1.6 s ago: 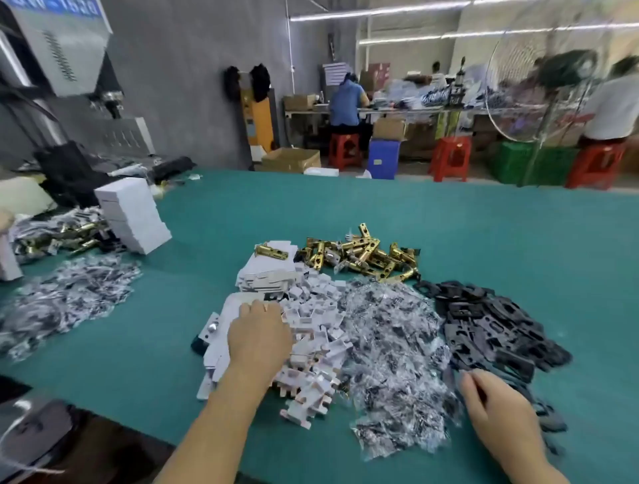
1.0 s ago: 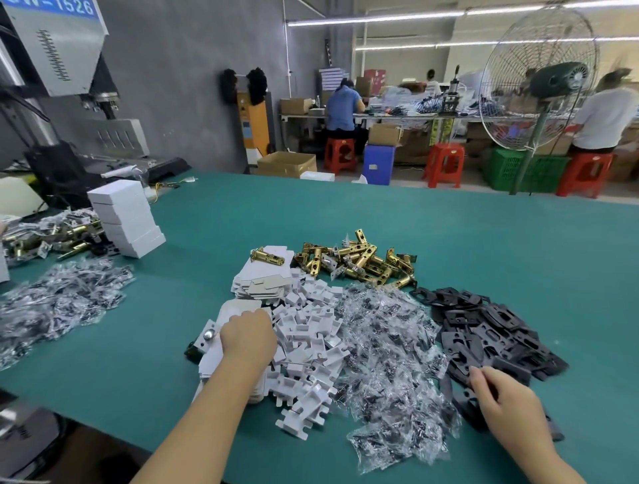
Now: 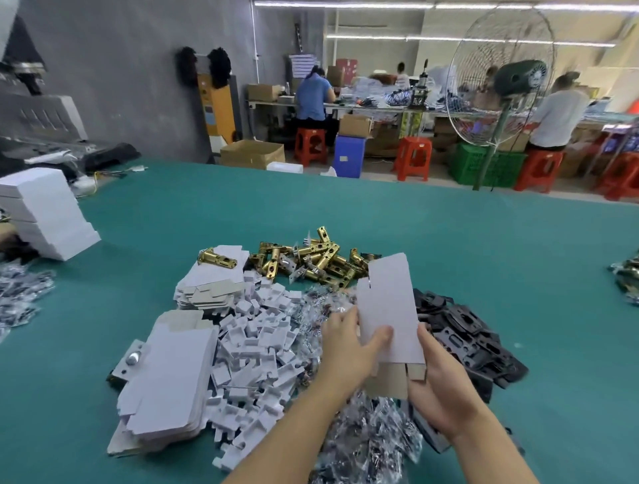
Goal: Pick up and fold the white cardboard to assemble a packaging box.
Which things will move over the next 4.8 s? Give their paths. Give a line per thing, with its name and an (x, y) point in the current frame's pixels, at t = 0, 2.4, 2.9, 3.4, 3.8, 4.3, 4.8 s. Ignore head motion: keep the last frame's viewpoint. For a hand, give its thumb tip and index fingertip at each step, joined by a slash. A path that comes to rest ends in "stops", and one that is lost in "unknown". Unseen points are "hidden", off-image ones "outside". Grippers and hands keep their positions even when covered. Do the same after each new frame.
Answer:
white cardboard box: (389, 321) (408, 356) (405, 348) (401, 349) (396, 356) (390, 364) (397, 377)
left hand: (388, 323)/(366, 310) (412, 329)/(385, 336) (402, 331)/(379, 295) (387, 333)/(384, 312) (380, 334)/(371, 311) (378, 330)/(370, 302) (376, 335)/(380, 328)

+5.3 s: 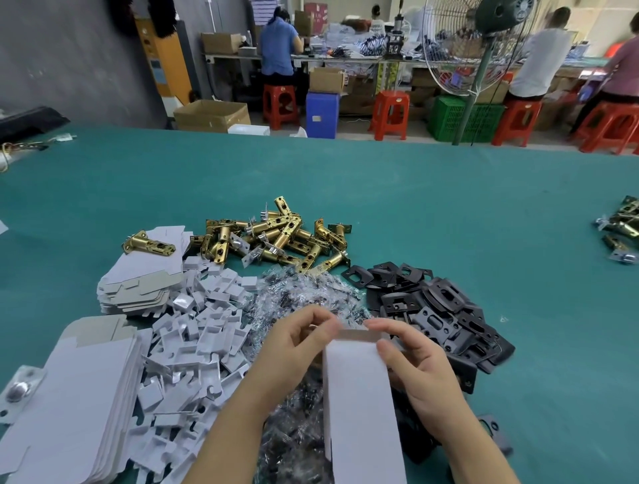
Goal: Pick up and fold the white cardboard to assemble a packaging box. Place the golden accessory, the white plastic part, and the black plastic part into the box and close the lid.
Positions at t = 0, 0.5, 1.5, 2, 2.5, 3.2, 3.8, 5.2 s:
white cardboard box: (361, 401) (362, 382) (361, 390) (367, 391) (376, 392) (353, 361) (379, 323) (354, 341)
left hand: (339, 323)/(340, 330) (328, 318)/(341, 309) (319, 319)/(339, 308) (322, 311)/(347, 300) (343, 336)/(351, 297) (314, 310)/(330, 307) (304, 255)/(307, 251) (347, 275)/(351, 240)
right hand: (374, 344)/(366, 331) (366, 348)/(366, 311) (364, 363)/(349, 331) (370, 359)/(353, 328) (374, 359)/(357, 330) (359, 370)/(359, 315) (378, 338)/(386, 310) (359, 349)/(359, 313)

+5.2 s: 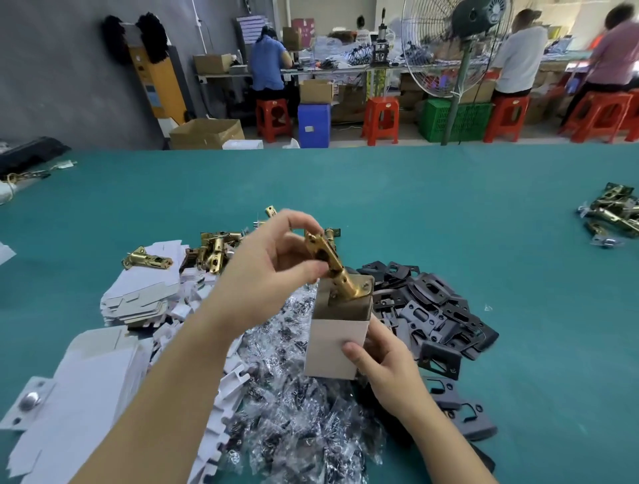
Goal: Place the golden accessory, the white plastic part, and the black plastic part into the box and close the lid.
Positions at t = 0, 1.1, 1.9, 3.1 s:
left hand: (322, 272)/(322, 239) (282, 261)/(294, 255) (213, 333)/(229, 307) (206, 328)/(215, 334)
right hand: (342, 342)/(342, 308) (354, 334)/(359, 302) (348, 343)/(351, 310) (348, 341)/(351, 312)

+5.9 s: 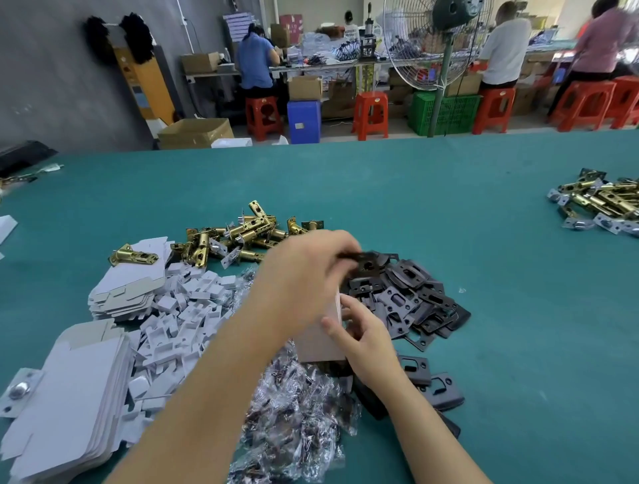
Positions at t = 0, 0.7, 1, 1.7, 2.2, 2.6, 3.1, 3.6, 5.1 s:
white cardboard box: (319, 334) (317, 320) (319, 322) (319, 315) (318, 315) (317, 314) (317, 315) (318, 318) (321, 323)
black plastic plate: (361, 260) (326, 292) hidden hidden hidden hidden hidden hidden hidden
small clear bag of screws: hidden hidden hidden hidden hidden (278, 287) (293, 243) (319, 289) hidden
left hand: (350, 258)/(356, 252) (311, 286)/(320, 289) (338, 314)/(328, 323) (267, 324)/(271, 308) (283, 298)/(274, 295) (274, 283)/(273, 286) (270, 246)/(277, 239) (318, 275)/(322, 272) (310, 287)/(321, 267)
right hand: (320, 319)/(321, 301) (323, 317)/(324, 294) (326, 315)/(324, 292) (327, 315)/(327, 293) (326, 315)/(326, 295) (326, 317)/(325, 294) (325, 314)/(326, 292) (325, 316)/(325, 295) (339, 314)/(336, 295)

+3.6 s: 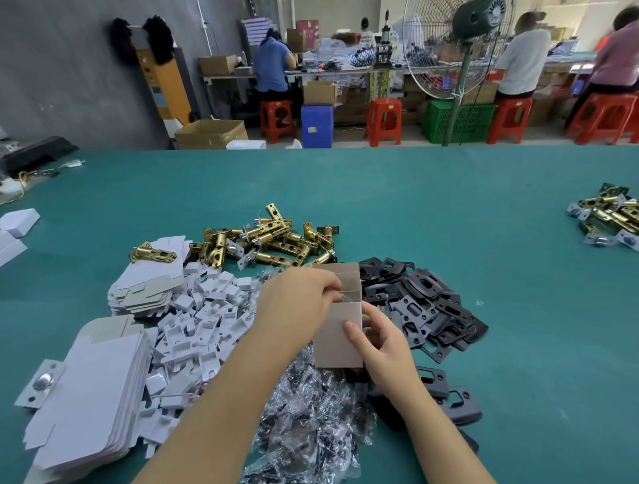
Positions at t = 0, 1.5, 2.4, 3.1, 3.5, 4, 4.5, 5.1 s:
white cardboard box: (337, 324) (340, 330) (343, 339) (343, 343) (344, 344) (343, 343) stops
left hand: (339, 281)/(342, 279) (330, 292)/(342, 273) (339, 315)/(347, 293) (343, 309)/(353, 297) (346, 312)/(359, 300) (341, 318)/(354, 299) (337, 316)/(355, 302) (326, 307)/(347, 301)
right hand: (345, 323)/(344, 302) (359, 321)/(355, 302) (367, 322)/(358, 294) (373, 313)/(357, 298) (374, 314)/(357, 306) (369, 315)/(361, 305) (368, 315)/(358, 310) (361, 316)/(354, 309)

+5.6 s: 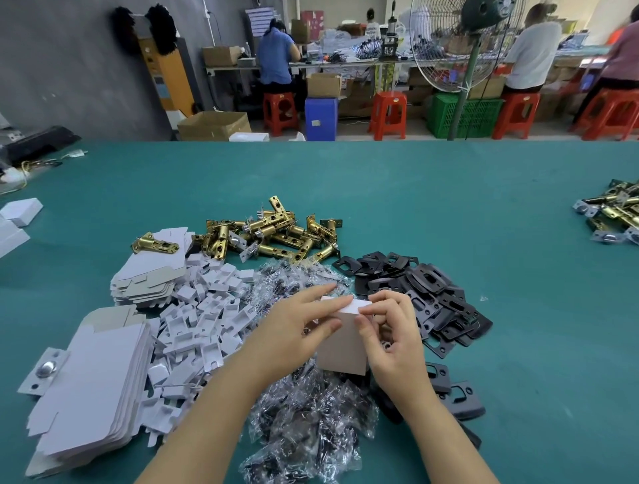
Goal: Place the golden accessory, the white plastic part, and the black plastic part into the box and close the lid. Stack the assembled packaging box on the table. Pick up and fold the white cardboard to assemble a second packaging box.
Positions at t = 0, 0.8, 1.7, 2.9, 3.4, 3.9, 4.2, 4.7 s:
white cardboard box: (342, 337) (345, 298) (361, 223) (347, 224) stops
left hand: (338, 319)/(352, 292) (322, 269)/(326, 249) (302, 283)/(312, 288) (311, 292)/(315, 289) (218, 291)/(231, 289) (131, 335)/(127, 320) (137, 329)/(118, 332) (99, 334)/(114, 335)
right hand: (360, 314)/(358, 313) (356, 315)/(363, 281) (372, 225)/(381, 214) (327, 305)/(331, 282) (334, 347)/(338, 319) stops

